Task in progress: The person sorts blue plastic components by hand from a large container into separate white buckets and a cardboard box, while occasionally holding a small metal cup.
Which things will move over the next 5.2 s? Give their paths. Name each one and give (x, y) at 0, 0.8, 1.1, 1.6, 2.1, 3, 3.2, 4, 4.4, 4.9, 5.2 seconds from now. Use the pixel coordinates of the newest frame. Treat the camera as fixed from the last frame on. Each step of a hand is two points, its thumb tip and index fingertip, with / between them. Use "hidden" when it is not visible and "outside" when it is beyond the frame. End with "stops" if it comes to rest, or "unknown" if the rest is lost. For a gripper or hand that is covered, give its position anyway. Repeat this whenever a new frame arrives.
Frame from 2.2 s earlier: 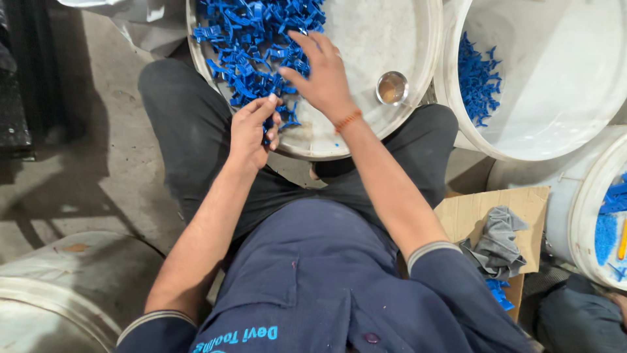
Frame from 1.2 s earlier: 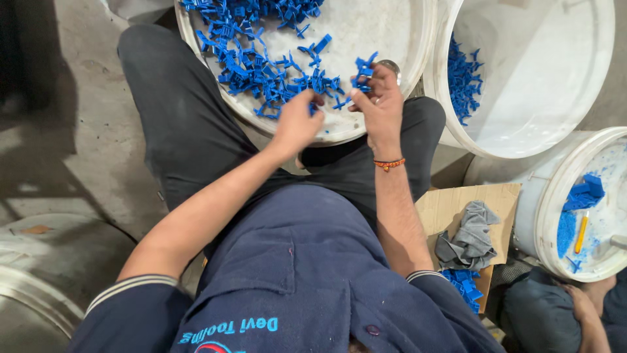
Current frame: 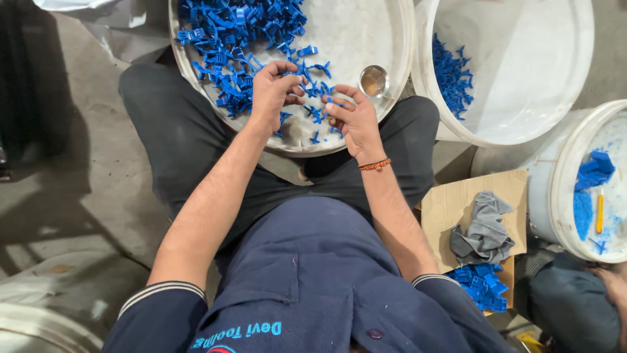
handful of blue plastic clips: (335, 101) (339, 93) (353, 96) (324, 80) (327, 89) (344, 105) (344, 105) (337, 93) (345, 95) (330, 95) (347, 95)
left hand: (300, 78)/(297, 68) (326, 97)/(325, 90) (327, 100)/(327, 93) (295, 88)/(295, 82) (292, 62)/(290, 70) (306, 78)/(310, 82) (301, 71)/(305, 75) (293, 62)/(296, 72) (304, 70)/(306, 79) (301, 68)/(299, 85) (304, 69)/(302, 86)
right hand: (329, 106)/(336, 88) (351, 99)/(352, 79) (358, 95)/(350, 88) (304, 82)/(312, 67) (305, 88)/(312, 72) (346, 85)/(334, 96) (327, 96)/(329, 91) (315, 90)/(320, 77) (317, 90)/(324, 75) (308, 94)/(316, 81) (321, 88)/(325, 80)

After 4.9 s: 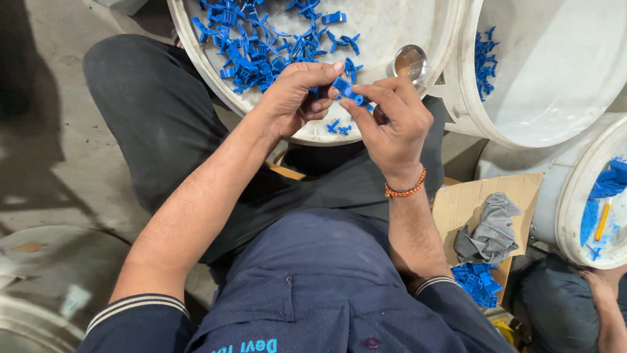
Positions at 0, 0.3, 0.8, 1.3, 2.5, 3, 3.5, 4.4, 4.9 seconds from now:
handful of blue plastic clips: (372, 108) (390, 109) (362, 116) (370, 112) (369, 91) (372, 79) (360, 39) (523, 50) hidden
left hand: (338, 65)/(331, 84) (340, 66)/(334, 85) (341, 69)/(341, 74) (352, 86)/(351, 79) (314, 30)/(313, 39) (316, 45)/(309, 52) (304, 32)/(304, 44) (272, 17)/(271, 23) (260, 6)/(259, 10)
right hand: (343, 102)/(358, 88) (359, 94)/(367, 86) (355, 98)/(352, 97) (379, 85)/(363, 85) (351, 82)/(359, 73) (351, 67)/(353, 65) (340, 39)/(347, 27) (560, 31)/(594, 7) (289, 98)/(283, 61)

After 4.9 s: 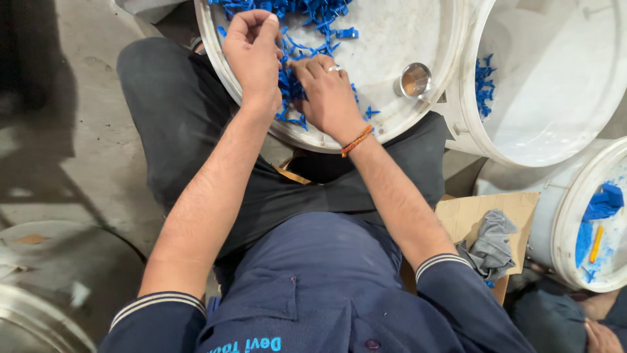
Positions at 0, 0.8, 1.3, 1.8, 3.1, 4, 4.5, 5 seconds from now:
handful of blue plastic clips: hidden (346, 81) (383, 107) hidden (395, 136) (380, 129) (392, 131) (386, 140)
left hand: (273, 17)/(272, 21) (336, 65)/(332, 66) (346, 116)/(341, 111) (342, 98)/(339, 92) (355, 92)/(346, 98) (336, 135)/(332, 124) (338, 147)/(334, 131) (347, 108)/(339, 80)
right hand: (298, 101)/(293, 67) (347, 83)/(352, 76) (398, 85)/(386, 98) (346, 76)/(359, 76) (389, 118)/(374, 136) (397, 106)/(374, 110) (405, 112)/(391, 116) (393, 118)/(387, 120)

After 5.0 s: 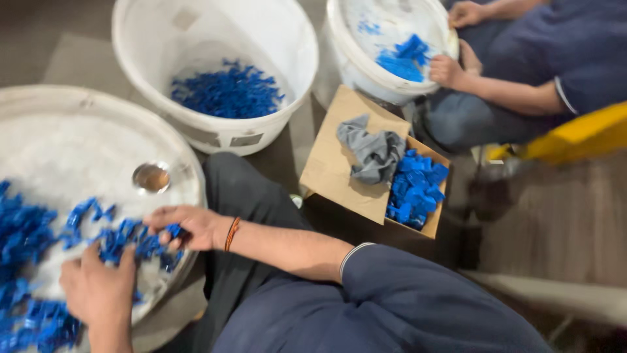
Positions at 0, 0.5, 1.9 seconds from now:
handful of blue plastic clips: (174, 232) (170, 247) (139, 275)
left hand: (132, 252)/(100, 250) (81, 299)/(78, 293) (62, 281)/(74, 280)
right hand: (152, 223)/(155, 226) (143, 238)/(150, 242) (107, 264)/(107, 275)

